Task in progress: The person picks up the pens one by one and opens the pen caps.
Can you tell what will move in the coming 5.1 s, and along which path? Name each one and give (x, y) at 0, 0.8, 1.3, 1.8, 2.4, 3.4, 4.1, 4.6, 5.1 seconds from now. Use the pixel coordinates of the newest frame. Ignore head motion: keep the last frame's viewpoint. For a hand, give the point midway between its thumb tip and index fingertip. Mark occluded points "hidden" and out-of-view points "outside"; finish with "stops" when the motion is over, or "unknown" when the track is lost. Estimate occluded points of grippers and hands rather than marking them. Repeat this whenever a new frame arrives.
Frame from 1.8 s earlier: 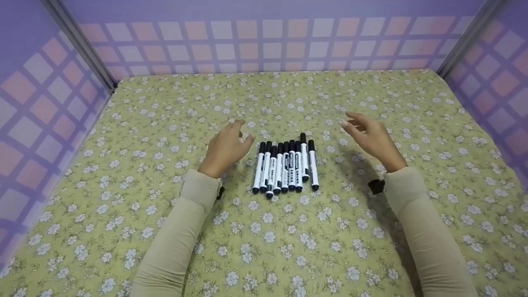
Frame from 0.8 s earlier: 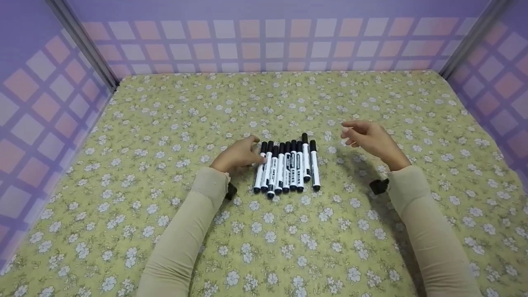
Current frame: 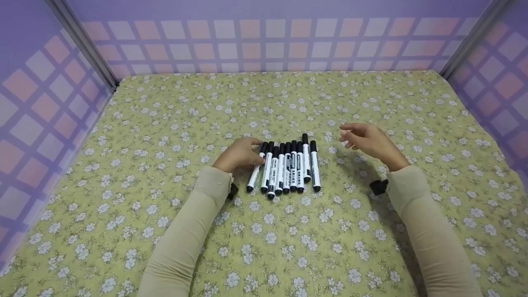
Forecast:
white marker pen: (257, 168) (255, 167) (254, 163) (254, 156) (255, 146) (269, 132) (279, 131) (282, 135) (283, 137)
black pen cap: (264, 148) (264, 146) (265, 143) (270, 137) (277, 137) (292, 127) (303, 129) (306, 134) (303, 136)
left hand: (261, 149) (260, 152) (257, 150) (260, 144) (264, 139) (277, 132) (287, 131) (290, 133) (292, 135)
right hand: (338, 127) (337, 126) (335, 125) (334, 125) (330, 121) (313, 117) (297, 126) (294, 134) (295, 135)

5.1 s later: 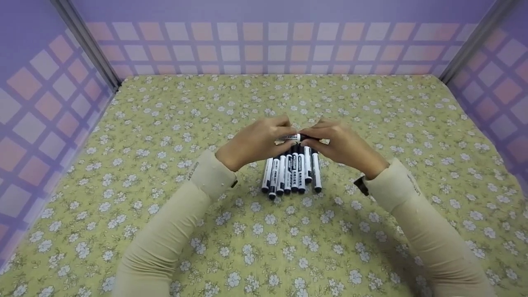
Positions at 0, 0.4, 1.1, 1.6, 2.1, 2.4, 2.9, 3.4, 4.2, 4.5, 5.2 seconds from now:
white marker pen: (285, 138) (285, 140) (286, 141) (288, 141) (287, 140) (281, 139) (267, 138) (248, 133) (211, 129) (196, 129) (159, 145)
left hand: (294, 136) (294, 136) (295, 137) (296, 138) (290, 138) (284, 138) (271, 136) (253, 130) (217, 126) (201, 126) (167, 135)

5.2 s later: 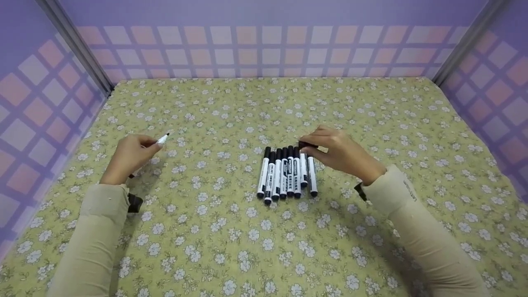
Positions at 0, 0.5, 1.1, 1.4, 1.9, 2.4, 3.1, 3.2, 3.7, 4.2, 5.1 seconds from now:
white marker pen: (152, 150) (138, 159) (129, 167) (128, 169) (128, 172) stops
black pen cap: (305, 144) (306, 145) (307, 146) (308, 146) (308, 148) (308, 149) (310, 151) (311, 150) (319, 142) (341, 132) (383, 129)
left hand: (161, 141) (146, 145) (136, 152) (136, 156) (136, 159) (136, 161) (134, 155) (133, 152) (142, 142) (177, 147) (227, 169)
right hand: (297, 144) (298, 145) (299, 144) (300, 145) (300, 146) (299, 148) (300, 149) (302, 149) (309, 140) (332, 131) (375, 128)

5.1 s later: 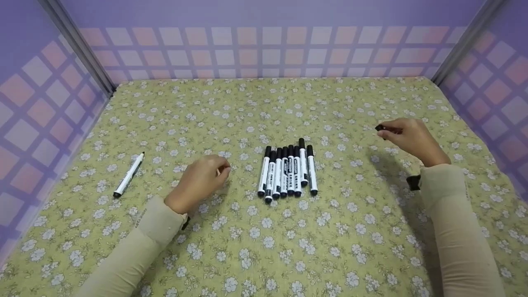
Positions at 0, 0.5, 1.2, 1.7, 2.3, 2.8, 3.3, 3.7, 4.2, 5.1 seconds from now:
black pen cap: (382, 128) (398, 132) (405, 143) (405, 146) (405, 150) stops
left hand: (228, 168) (234, 172) (240, 173) (247, 166) (257, 159) (261, 158) (262, 159) (264, 157) (264, 159) (264, 162)
right hand: (375, 127) (390, 132) (396, 144) stops

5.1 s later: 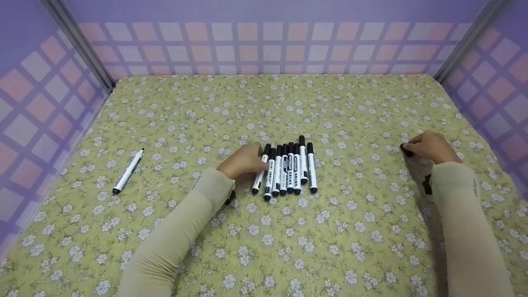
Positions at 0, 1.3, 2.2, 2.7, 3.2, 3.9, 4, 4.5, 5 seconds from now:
white marker pen: (261, 170) (255, 165) (257, 152) (258, 147) (264, 145) (274, 146) (275, 146) (280, 146) (283, 148)
black pen cap: (267, 149) (267, 146) (277, 144) (280, 142) (286, 142) (298, 144) (299, 145) (303, 145) (305, 147)
left hand: (264, 159) (259, 156) (262, 147) (265, 143) (271, 141) (281, 142) (283, 143) (287, 144) (290, 145)
right hand: (401, 144) (399, 136) (382, 128) (362, 125) (336, 126) (304, 138) (301, 140) (296, 147) (296, 148)

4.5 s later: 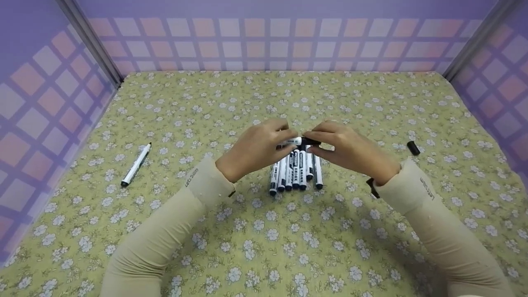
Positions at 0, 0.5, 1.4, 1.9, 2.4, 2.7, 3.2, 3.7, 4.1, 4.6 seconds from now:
white marker pen: (286, 142) (290, 144) (291, 146) (291, 147) (290, 146) (290, 146) (288, 145) (280, 144) (264, 140) (233, 128)
left hand: (294, 139) (297, 140) (295, 142) (296, 144) (295, 145) (296, 144) (292, 143) (285, 144) (269, 138) (240, 123)

